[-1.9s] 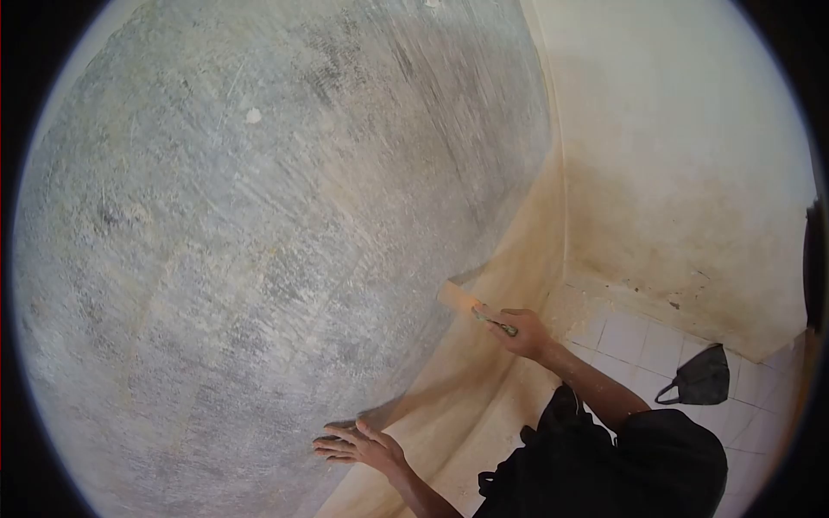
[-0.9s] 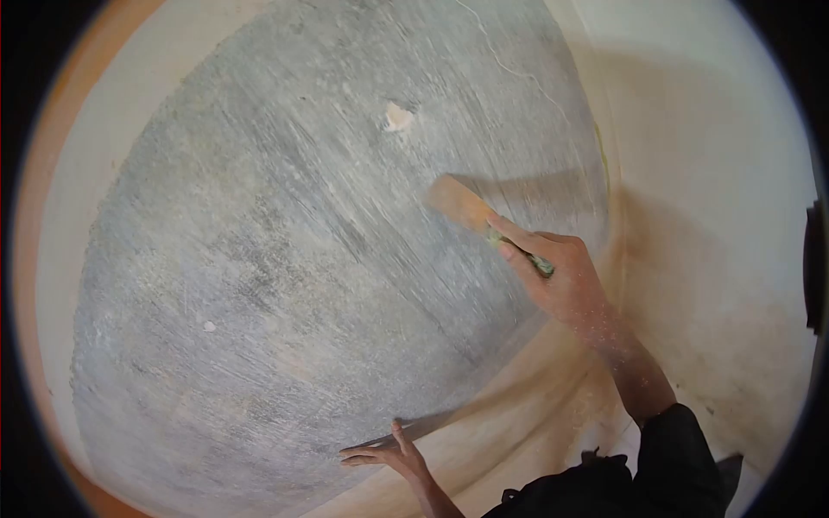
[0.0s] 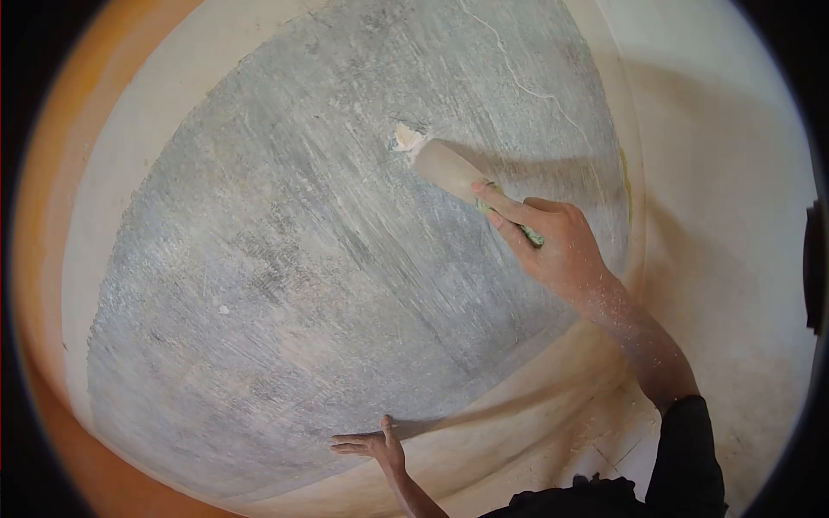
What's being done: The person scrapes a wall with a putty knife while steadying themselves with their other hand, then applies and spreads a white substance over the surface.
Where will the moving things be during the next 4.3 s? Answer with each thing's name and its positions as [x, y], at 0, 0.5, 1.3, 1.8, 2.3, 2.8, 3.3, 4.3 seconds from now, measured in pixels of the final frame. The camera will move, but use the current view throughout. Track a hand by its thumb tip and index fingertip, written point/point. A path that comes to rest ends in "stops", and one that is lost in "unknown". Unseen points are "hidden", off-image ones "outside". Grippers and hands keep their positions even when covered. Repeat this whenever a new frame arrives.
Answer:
putty knife with green handle: [478, 190] [474, 191] [470, 198] [417, 163] [463, 186] [464, 183] [452, 174] [455, 190]
left hand: [386, 416]/[332, 439] [384, 417]/[332, 439] [366, 380]/[316, 380] [335, 313]/[302, 289] stops
right hand: [500, 223]/[482, 190] [498, 224]/[478, 192] [491, 230]/[471, 199] [435, 192]/[419, 159] [481, 216]/[463, 181] [482, 209]/[462, 180] [468, 197]/[447, 167] [475, 217]/[459, 189]

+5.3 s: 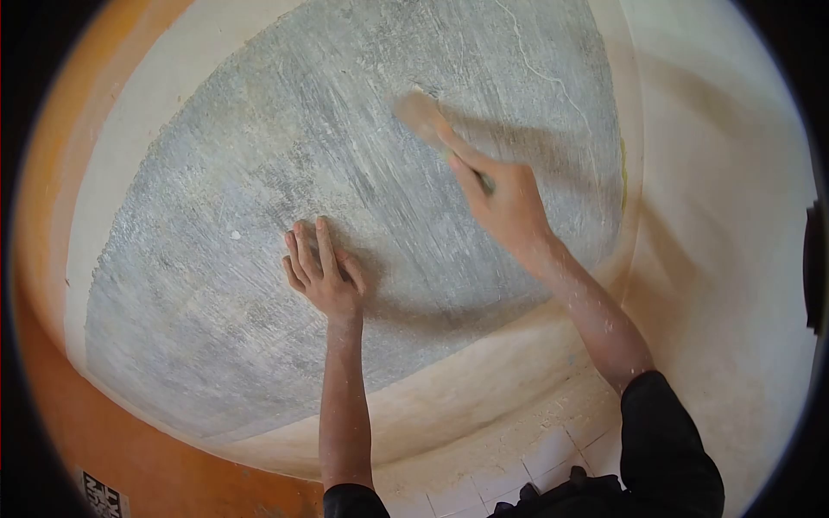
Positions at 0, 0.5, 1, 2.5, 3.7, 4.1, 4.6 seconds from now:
putty knife with green handle: [444, 141] [461, 148] [458, 143] [472, 132] [470, 135] [488, 127] [487, 80]
right hand: [456, 165]/[447, 133] [471, 172]/[465, 146] [469, 166]/[459, 137] [484, 157]/[475, 128] [483, 166]/[466, 134] [505, 147]/[496, 109] [515, 87]/[497, 66]

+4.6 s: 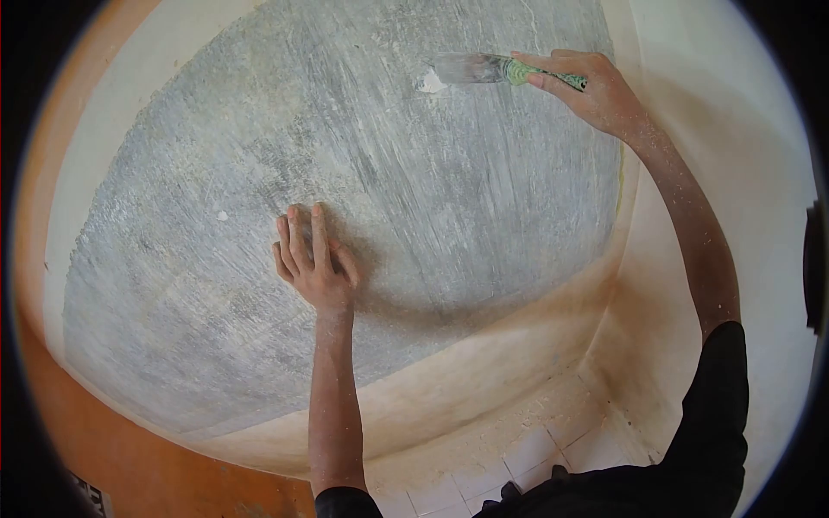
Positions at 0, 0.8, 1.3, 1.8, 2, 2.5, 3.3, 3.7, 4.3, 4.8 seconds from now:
putty knife with green handle: [505, 70] [497, 73] [492, 58] [501, 63] [495, 65] [480, 78] [457, 234] [433, 289] [394, 287] [362, 267]
left hand: [324, 243]/[316, 207] [325, 242]/[314, 206] [324, 246]/[316, 211] [326, 247]/[317, 209] [325, 247]/[316, 210] [327, 247]/[316, 209] [325, 250]/[313, 214] [324, 250]/[311, 214] [308, 264]/[287, 230] [299, 269]/[279, 239]
right hand: [533, 80]/[516, 57] [517, 77]/[502, 64] [510, 68]/[491, 53] [528, 68]/[509, 52] [522, 67]/[504, 51] [509, 81]/[493, 65] [451, 255]/[462, 271] [434, 297]/[438, 326] [391, 287]/[400, 322] [357, 261]/[368, 299]

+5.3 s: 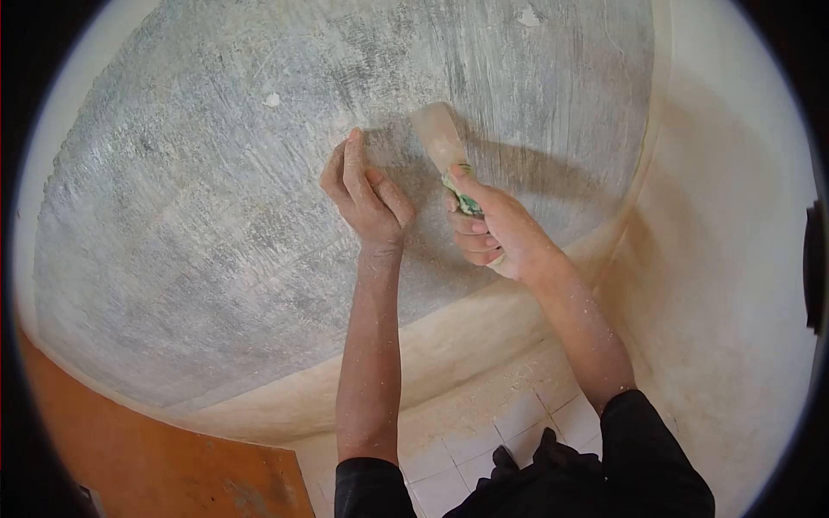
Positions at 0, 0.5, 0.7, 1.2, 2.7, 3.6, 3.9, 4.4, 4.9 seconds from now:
putty knife with green handle: [460, 177] [453, 175] [449, 151] [426, 56] outside outside outside [660, 39] [682, 39]
left hand: [366, 177]/[353, 132] [370, 175]/[359, 135] [375, 176]/[363, 134] [378, 177]/[369, 136] [383, 174]/[374, 141] [387, 172]/[377, 145] [390, 169]/[368, 140] [547, 208]/[500, 200] [528, 201]/[472, 209]
right hand: [454, 167]/[459, 210] [444, 167]/[454, 213] [441, 144]/[449, 191] [418, 41]/[419, 87] outside outside outside [663, 32]/[657, 48] [682, 33]/[681, 46]

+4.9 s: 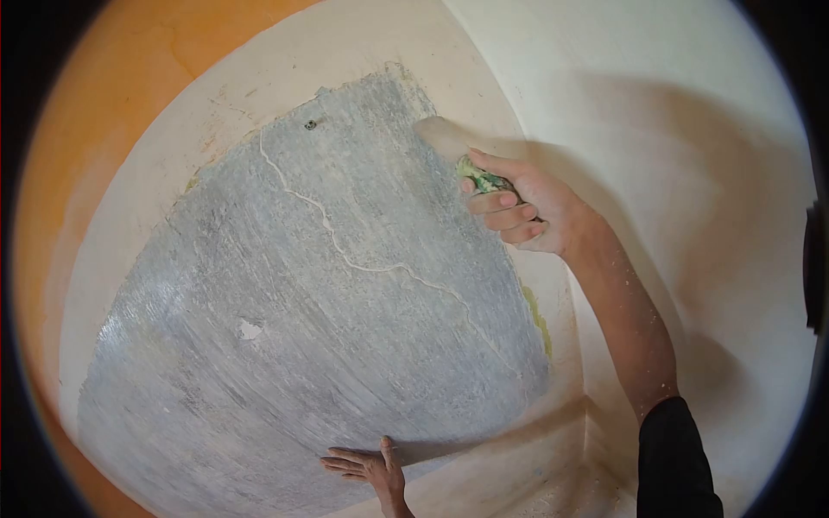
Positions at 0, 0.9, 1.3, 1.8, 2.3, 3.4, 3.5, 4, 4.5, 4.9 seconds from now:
putty knife with green handle: [474, 168] [508, 357] [512, 345] [520, 368] [528, 422] [524, 423] [524, 420] [523, 422] [521, 422] [525, 445]
right hand: [472, 153]/[475, 187] [511, 353]/[511, 388] [515, 337]/[513, 373] [519, 362]/[519, 392] [529, 424]/[530, 442] [522, 426]/[522, 442] [523, 427]/[523, 443] [521, 428]/[520, 446] [520, 428]/[518, 446] [523, 447]/[522, 465]

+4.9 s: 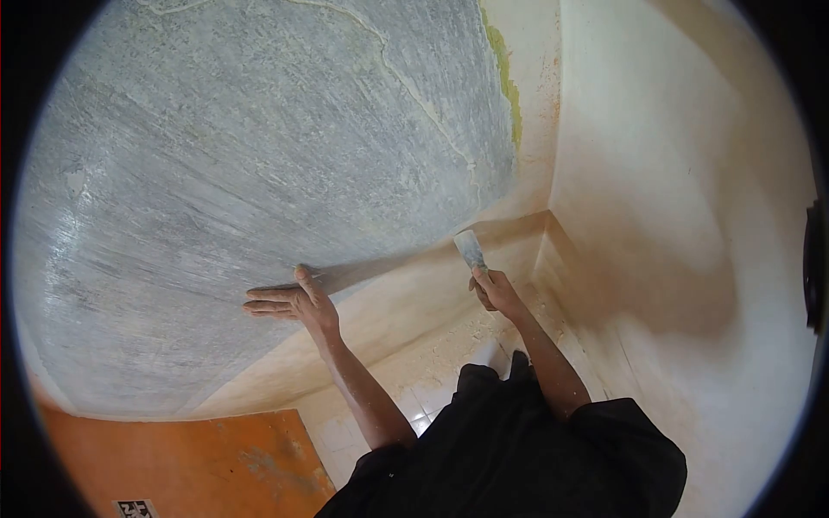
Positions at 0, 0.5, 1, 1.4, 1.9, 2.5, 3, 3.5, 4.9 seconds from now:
putty knife with green handle: [478, 265] [462, 249] [452, 258] [428, 261] [410, 284] [388, 294] [387, 275] [397, 286] [378, 271]
left hand: [299, 267]/[249, 296] [299, 266]/[250, 295] [319, 283]/[255, 297] [315, 294]/[260, 297] unknown
right hand: [476, 268]/[474, 291] [459, 252]/[458, 274] [444, 258]/[450, 280] [426, 270]/[433, 292] [405, 289]/[408, 310] [383, 296]/[388, 317] [386, 278]/[388, 301] [398, 291]/[402, 315] [373, 277]/[386, 302]

